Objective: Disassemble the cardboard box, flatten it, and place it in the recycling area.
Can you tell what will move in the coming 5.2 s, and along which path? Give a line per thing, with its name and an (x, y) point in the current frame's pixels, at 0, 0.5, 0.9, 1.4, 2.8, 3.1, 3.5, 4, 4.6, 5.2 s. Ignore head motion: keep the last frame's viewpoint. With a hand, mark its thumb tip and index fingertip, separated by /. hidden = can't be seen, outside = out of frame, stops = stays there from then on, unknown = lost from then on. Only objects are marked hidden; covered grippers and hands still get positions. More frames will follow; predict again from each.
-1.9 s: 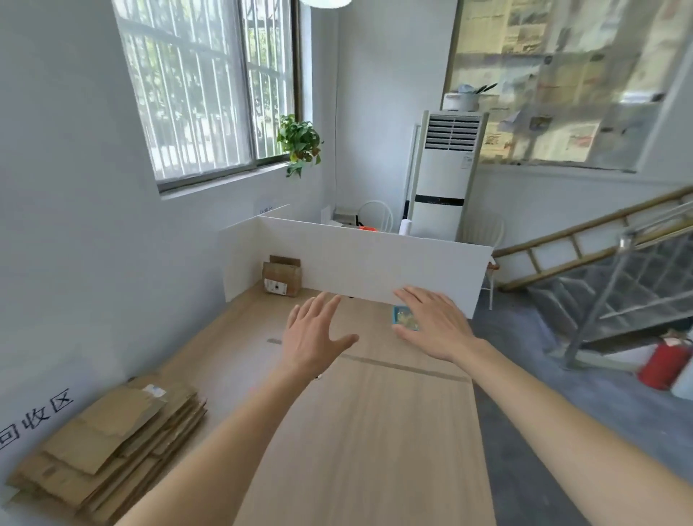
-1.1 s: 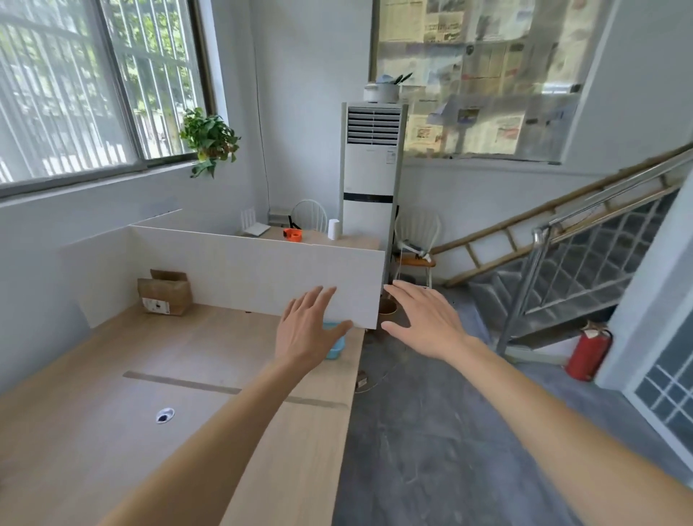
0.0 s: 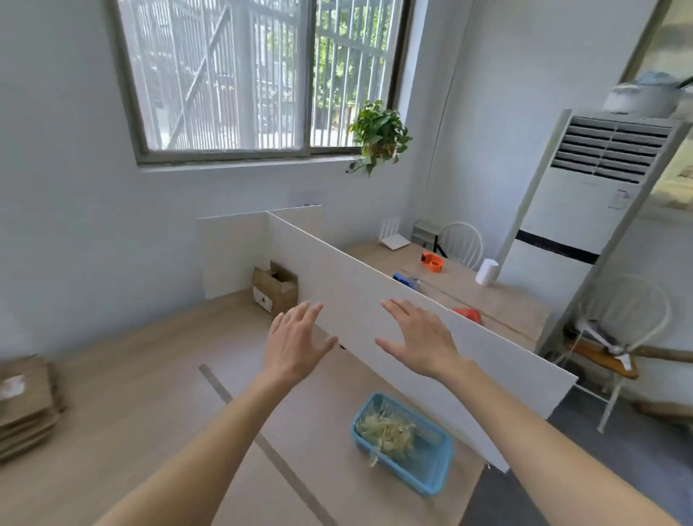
small cardboard box with shipping label: (275, 291) (275, 291) (275, 291) (272, 289) (249, 423) (262, 461) (276, 494) (270, 490) (271, 492) (278, 495)
short strip of clear tape: hidden hidden hidden hidden hidden hidden hidden (317, 476) (320, 469) (308, 465)
left hand: (336, 334)/(319, 300) (284, 329)/(267, 312) (276, 331)/(263, 320) (269, 338)/(259, 329) (246, 445)/(201, 426) (246, 457)/(202, 456) (260, 484)/(234, 470) (305, 478)/(281, 449) (305, 477)/(282, 449) (311, 486)/(289, 455)
right hand: (376, 335)/(384, 297) (310, 323)/(312, 304) (292, 310)/(296, 295) (270, 303)/(280, 290) (284, 401)/(274, 386) (290, 460)/(287, 434) (300, 483)/(299, 484) (318, 481)/(318, 476) (326, 474)/(325, 485) (311, 469)/(311, 464)

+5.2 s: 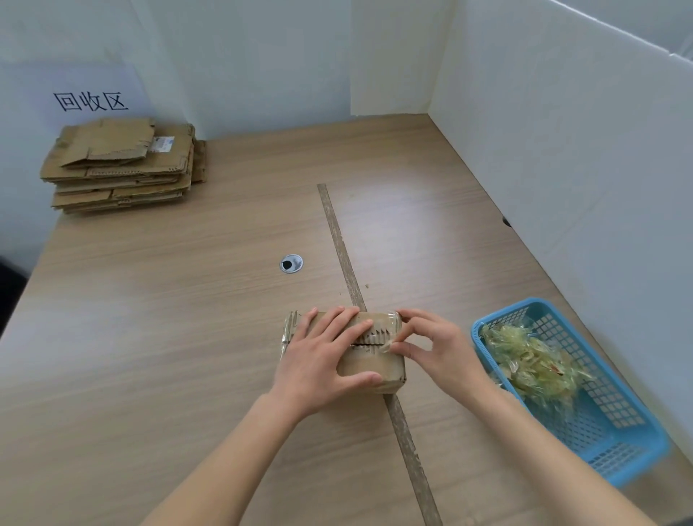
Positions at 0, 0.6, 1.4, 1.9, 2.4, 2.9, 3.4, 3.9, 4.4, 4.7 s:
blue plastic basket with tape scraps: (567, 387) (567, 387) (567, 387) (567, 387) (567, 401) (554, 398) (553, 399) (545, 387) stops
short strip of clear tape: (390, 343) (406, 325) (539, 361) (540, 370) (536, 364) (517, 364) (508, 392) hidden hidden hidden
left hand: (381, 372)/(369, 316) (383, 377)/(375, 321) (384, 375)/(375, 321) (385, 376)/(376, 321) (384, 375)/(375, 321) (385, 376)/(375, 322) (384, 376)/(375, 322) (385, 378)/(376, 321) (384, 391)/(377, 323) (385, 391)/(378, 324)
right hand: (392, 349)/(395, 344) (412, 322)/(403, 327) (542, 376)/(552, 389) (537, 376)/(555, 371) (532, 382)/(538, 326) (505, 407)/(527, 368) (511, 412)/(497, 391) (441, 378)/(436, 348) (402, 368)/(402, 346) (403, 363)/(404, 345)

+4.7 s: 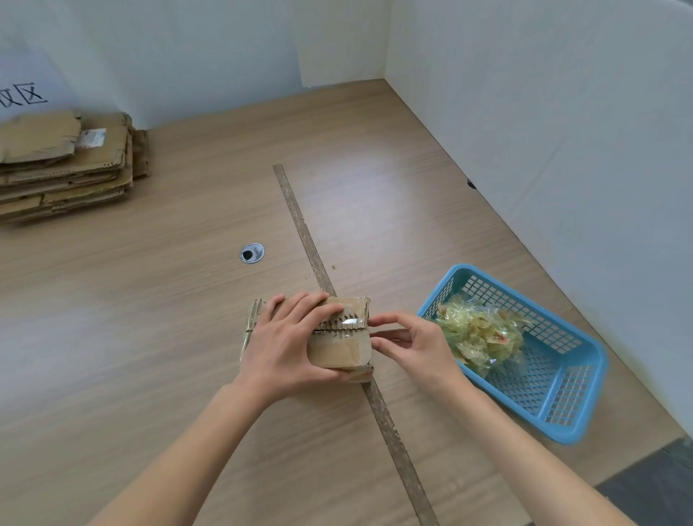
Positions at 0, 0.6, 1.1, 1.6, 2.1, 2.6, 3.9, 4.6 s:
small cardboard box with shipping label: (311, 338) (312, 336) (314, 336) (313, 338) (316, 340) (307, 337) (305, 375) (299, 377)
long crumpled strip of clear tape: (352, 323) (357, 322) (356, 323) (357, 325) (349, 291) (313, 330) (326, 303) (323, 306)
left hand: (352, 374)/(341, 305) (352, 372)/(340, 304) (353, 370)/(339, 305) (354, 371)/(339, 305) (354, 375)/(338, 299) (329, 355)/(277, 300) (315, 381)/(292, 308) (306, 384)/(301, 311)
right hand: (370, 342)/(369, 324) (376, 337)/(374, 324) (380, 331)/(377, 327) (378, 341)/(376, 323) (359, 281)/(360, 280) (341, 325)/(320, 322) (337, 271)/(342, 275) (328, 296)/(336, 300)

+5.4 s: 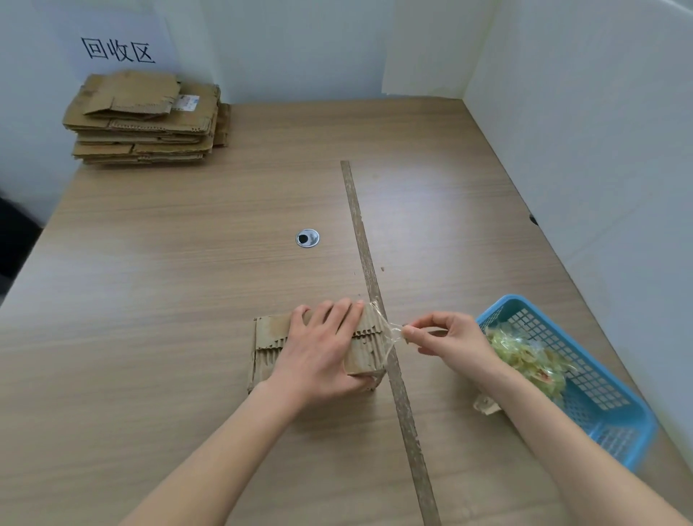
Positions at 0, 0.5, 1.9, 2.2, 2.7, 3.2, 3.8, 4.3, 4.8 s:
small cardboard box with shipping label: (319, 347) (319, 350) (323, 363) (322, 361) (321, 359) stops
blue plastic basket with tape scraps: (561, 377) (561, 377) (561, 377) (561, 377) (561, 377) (547, 389) (541, 384) stops
long crumpled strip of clear tape: (392, 331) (380, 345) (392, 333) (397, 322) (526, 351) (503, 359) hidden hidden hidden
tape strip with brown paper backing: hidden hidden (395, 388) (395, 388) (395, 388) (395, 388) (396, 386) (497, 366) (479, 380)
left hand: (380, 377)/(358, 301) (378, 382)/(360, 302) (379, 397)/(368, 319) stops
right hand: (403, 330)/(407, 328) (382, 382)/(370, 365) (402, 341)/(392, 322) (404, 319)/(402, 314) (539, 347)/(534, 345) (510, 369)/(506, 361) (402, 382)/(398, 386) (524, 365)/(525, 359) (522, 405)/(498, 369)

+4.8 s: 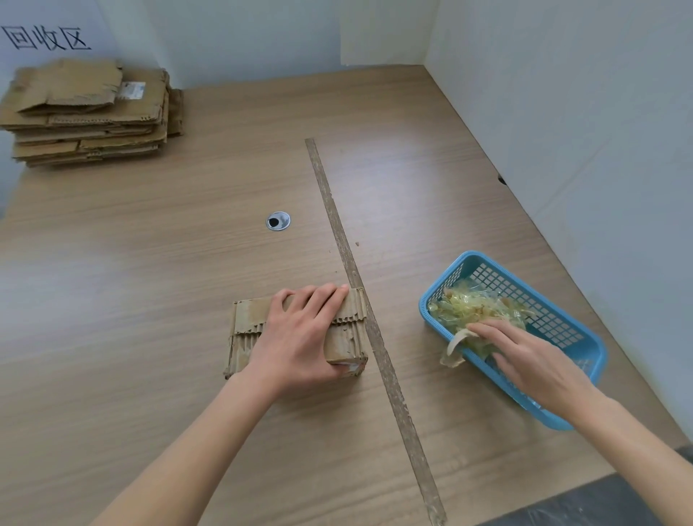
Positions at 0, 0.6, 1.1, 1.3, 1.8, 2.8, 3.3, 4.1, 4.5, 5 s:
small cardboard box with shipping label: (299, 333) (299, 333) (296, 331) (296, 329) (271, 253) (299, 320) (299, 300) (285, 262) (295, 324) (295, 328)
left hand: (358, 366)/(343, 289) (363, 355)/(341, 276) (281, 313)/(209, 258) (275, 320)/(209, 279) (169, 259)/(193, 221) (260, 307)/(223, 242) (205, 250)/(261, 264) (223, 290)/(174, 222) (254, 403)/(233, 361) (258, 375)/(230, 363)
right hand: (500, 357)/(474, 325) (376, 343)/(376, 301) (346, 278)/(353, 265) (320, 284)/(350, 268) (348, 223)/(319, 189) (345, 310)/(350, 259) (367, 234)/(360, 288) (378, 274)/(341, 228) (357, 363)/(318, 346) (317, 346)/(317, 317)

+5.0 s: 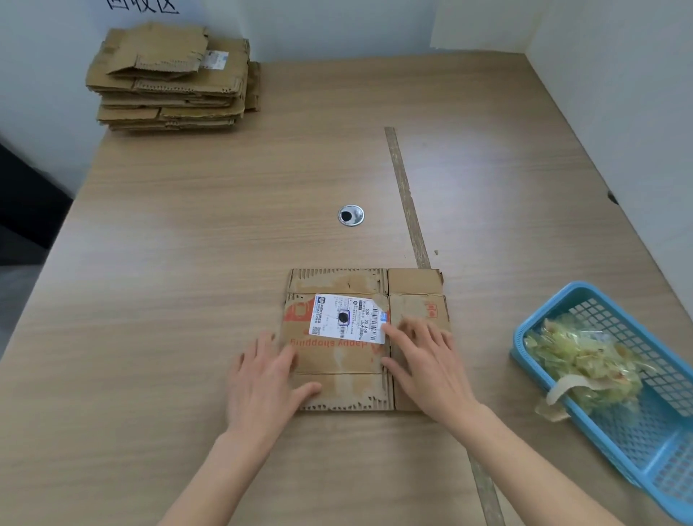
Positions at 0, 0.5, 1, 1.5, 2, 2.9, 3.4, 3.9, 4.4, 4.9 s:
small cardboard box with shipping label: (365, 339) (366, 336) (367, 333) (369, 335) (208, 229) hidden hidden hidden outside outside
left hand: (322, 385)/(294, 367) (344, 368)/(321, 307) (343, 356)/(300, 305) (318, 375)/(281, 338) (130, 315)/(36, 267) unknown
right hand: (387, 363)/(390, 330) (389, 357)/(387, 312) (391, 349)/(401, 304) (427, 363)/(459, 324) (317, 253)/(359, 180) unknown

